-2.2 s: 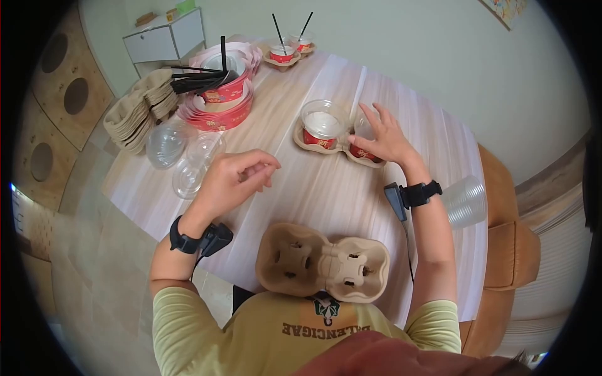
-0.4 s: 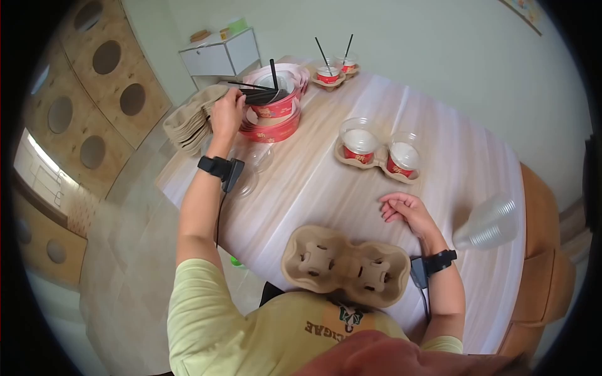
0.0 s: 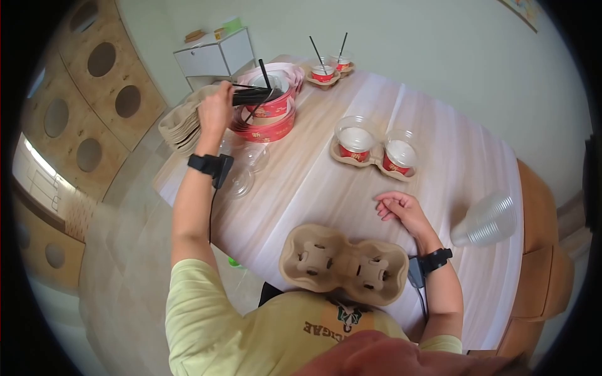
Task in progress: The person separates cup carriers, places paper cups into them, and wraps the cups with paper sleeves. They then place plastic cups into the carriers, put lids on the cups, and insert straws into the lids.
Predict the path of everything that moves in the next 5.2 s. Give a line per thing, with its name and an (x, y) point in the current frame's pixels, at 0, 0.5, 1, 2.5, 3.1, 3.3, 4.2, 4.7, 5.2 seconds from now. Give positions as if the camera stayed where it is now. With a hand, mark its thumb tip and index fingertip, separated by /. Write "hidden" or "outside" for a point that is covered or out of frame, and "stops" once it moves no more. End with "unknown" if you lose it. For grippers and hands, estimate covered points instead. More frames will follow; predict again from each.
cardboard carrier with two lidded cups: (373, 158) (373, 158) (373, 158) (373, 158) (373, 158) (373, 158) (377, 155) (375, 97) (361, 80)
black straw: (252, 88) (339, 99) (355, 120) (351, 58) stops
black straw: hidden hidden hidden (283, 76) (404, 116) (402, 137) (364, 51) stops
left hand: (232, 89)/(228, 89) (345, 68)/(339, 69) (366, 107)/(360, 103) (259, 54)/(276, 62) (425, 99)/(418, 111) (423, 124)/(414, 132) (335, 160)/(333, 155) (357, 113)/(352, 114) (357, 95)/(355, 98)

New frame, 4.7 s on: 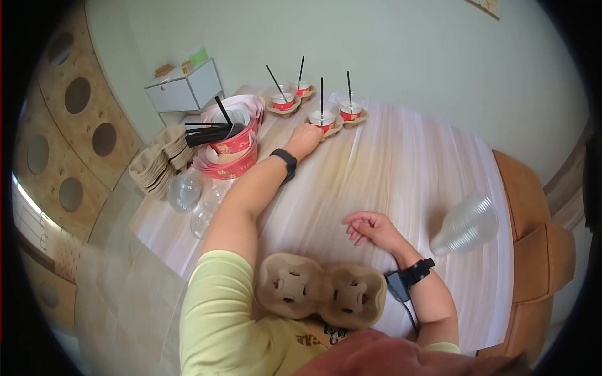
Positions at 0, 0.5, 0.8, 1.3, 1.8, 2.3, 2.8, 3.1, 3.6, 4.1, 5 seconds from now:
cardboard carrier with two lidded cups: (337, 118) (321, 103) (317, 101) (315, 98) (314, 103) stops
brown pulp cup carrier: (322, 290) (322, 290) (322, 290) (322, 290) (322, 290) (324, 280) (323, 280) (327, 207) (337, 210) stops
left hand: (320, 138)/(315, 140) (318, 120)/(317, 122) (322, 120)/(315, 118) (321, 115)/(316, 113) (326, 157)/(320, 159) (283, 246)/(277, 233) (280, 254)/(275, 250) (270, 180)/(270, 176) (292, 183)/(294, 182) (292, 189)/(292, 183) (235, 167)/(235, 164)
right hand: (354, 224)/(345, 223) (353, 225)/(344, 223) (353, 226)/(345, 224) (354, 226)/(346, 224) (354, 228)/(347, 227) (367, 278)/(371, 263) (374, 273)/(380, 259) (429, 215)/(434, 191) (472, 224)/(476, 215) (472, 226)/(475, 223) (384, 236)/(378, 226)

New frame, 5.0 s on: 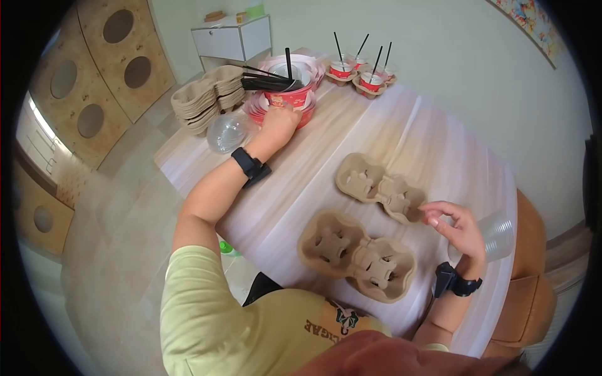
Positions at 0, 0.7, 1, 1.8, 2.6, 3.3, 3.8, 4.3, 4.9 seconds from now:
red paper cup sleeve: hidden hidden hidden hidden hidden hidden hidden (279, 119) (413, 185)
left hand: (292, 120)/(292, 118) (294, 127)/(294, 124) (295, 131)/(294, 124) (259, 124)/(261, 118) (261, 132)/(263, 125) (263, 139)/(266, 121) (265, 143)/(266, 131) (268, 129)/(272, 125) (379, 179)/(392, 173)
right hand: (430, 222)/(425, 211) (415, 214)/(409, 206) (415, 216)/(409, 206) (415, 217)/(410, 207) (416, 217)/(411, 206) (416, 217)/(411, 207) (415, 218)/(410, 207) (418, 215)/(412, 206) (465, 184)/(445, 174)

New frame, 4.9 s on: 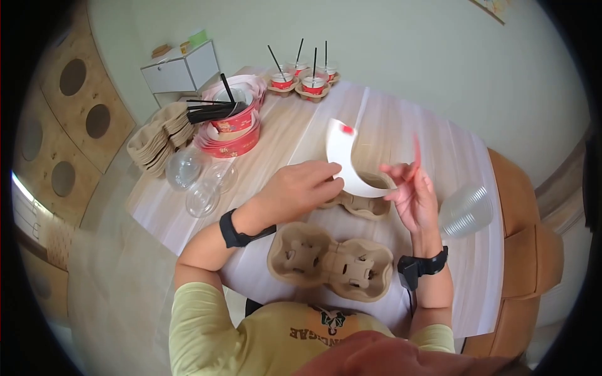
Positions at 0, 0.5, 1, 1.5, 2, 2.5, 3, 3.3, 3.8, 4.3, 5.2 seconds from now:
red paper cup sleeve: (362, 183) (360, 192) (357, 197) (340, 211) (351, 220) (334, 218) (332, 222) (329, 219) (330, 222) (331, 223) (336, 226)
left hand: (325, 186)/(336, 177) (310, 168)/(315, 127) (304, 157)/(321, 138) (294, 259)/(337, 175) (323, 218)/(330, 194) (328, 213)/(333, 206) (329, 218)/(337, 210) (331, 212)/(334, 204) (327, 217)/(330, 208) (326, 221)/(328, 213) (329, 223)/(332, 212)
right hand: (419, 168)/(396, 164) (414, 173)/(394, 168) (422, 183)/(396, 179) (380, 192)/(374, 197) (366, 216)/(366, 217) (354, 212)/(353, 214) (349, 211)/(347, 213) (347, 212)/(347, 215) (346, 211)/(347, 210) (347, 212)/(348, 209) (344, 210)/(341, 195)

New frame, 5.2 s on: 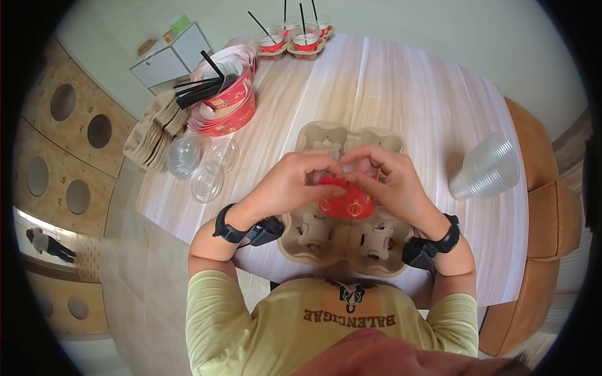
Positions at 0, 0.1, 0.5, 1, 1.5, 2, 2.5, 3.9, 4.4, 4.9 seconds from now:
red paper cup sleeve: (345, 196) (349, 194) (351, 191) (351, 183) (340, 144) (329, 144) (318, 155) stops
red paper cup sleeve: hidden hidden hidden hidden hidden hidden hidden (226, 124) (231, 115) (361, 134)
left hand: (337, 194)/(338, 180) (339, 193)/(342, 175) (341, 190)/(343, 174) (337, 171)/(339, 161) (314, 126)/(319, 117) (308, 130)/(309, 126) (325, 140)/(333, 102) (201, 137)/(200, 132) (211, 127)/(214, 122) (323, 147)/(327, 137)
right hand: (352, 177)/(346, 160) (351, 175)/(346, 157) (350, 175)/(345, 159) (362, 164)/(357, 155) (376, 130)/(359, 127) (380, 145)/(371, 130) (377, 158)/(369, 137) (380, 163)/(369, 145) (382, 145)/(372, 130) (445, 119)/(420, 120)

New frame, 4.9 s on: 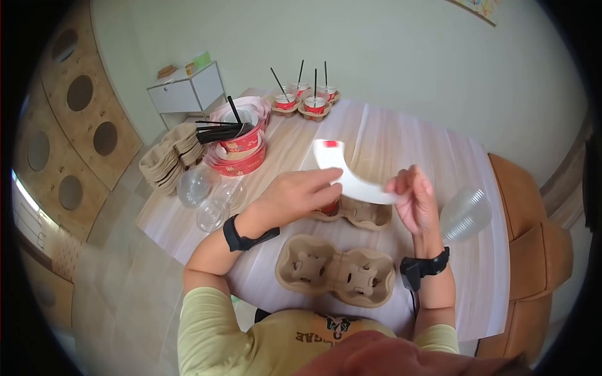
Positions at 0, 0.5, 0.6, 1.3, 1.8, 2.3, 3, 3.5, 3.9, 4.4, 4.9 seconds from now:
red paper cup sleeve: (356, 184) (357, 201) (358, 201) (345, 211) (352, 225) (342, 226) stops
left hand: (326, 193)/(331, 185) (320, 186)/(314, 137) (321, 187)/(320, 145) (302, 196)/(330, 156) (330, 212)/(336, 198) (333, 217)/(334, 211) (329, 221)/(330, 216) (331, 223)/(329, 218) stops
right hand: (419, 174)/(401, 176) (414, 191)/(397, 188) (416, 193)/(401, 188) (378, 202)/(379, 206) (365, 218)/(369, 221) (357, 221)/(354, 219) (356, 221)/(354, 216) (355, 222)/(350, 215) (354, 223)/(348, 216) stops

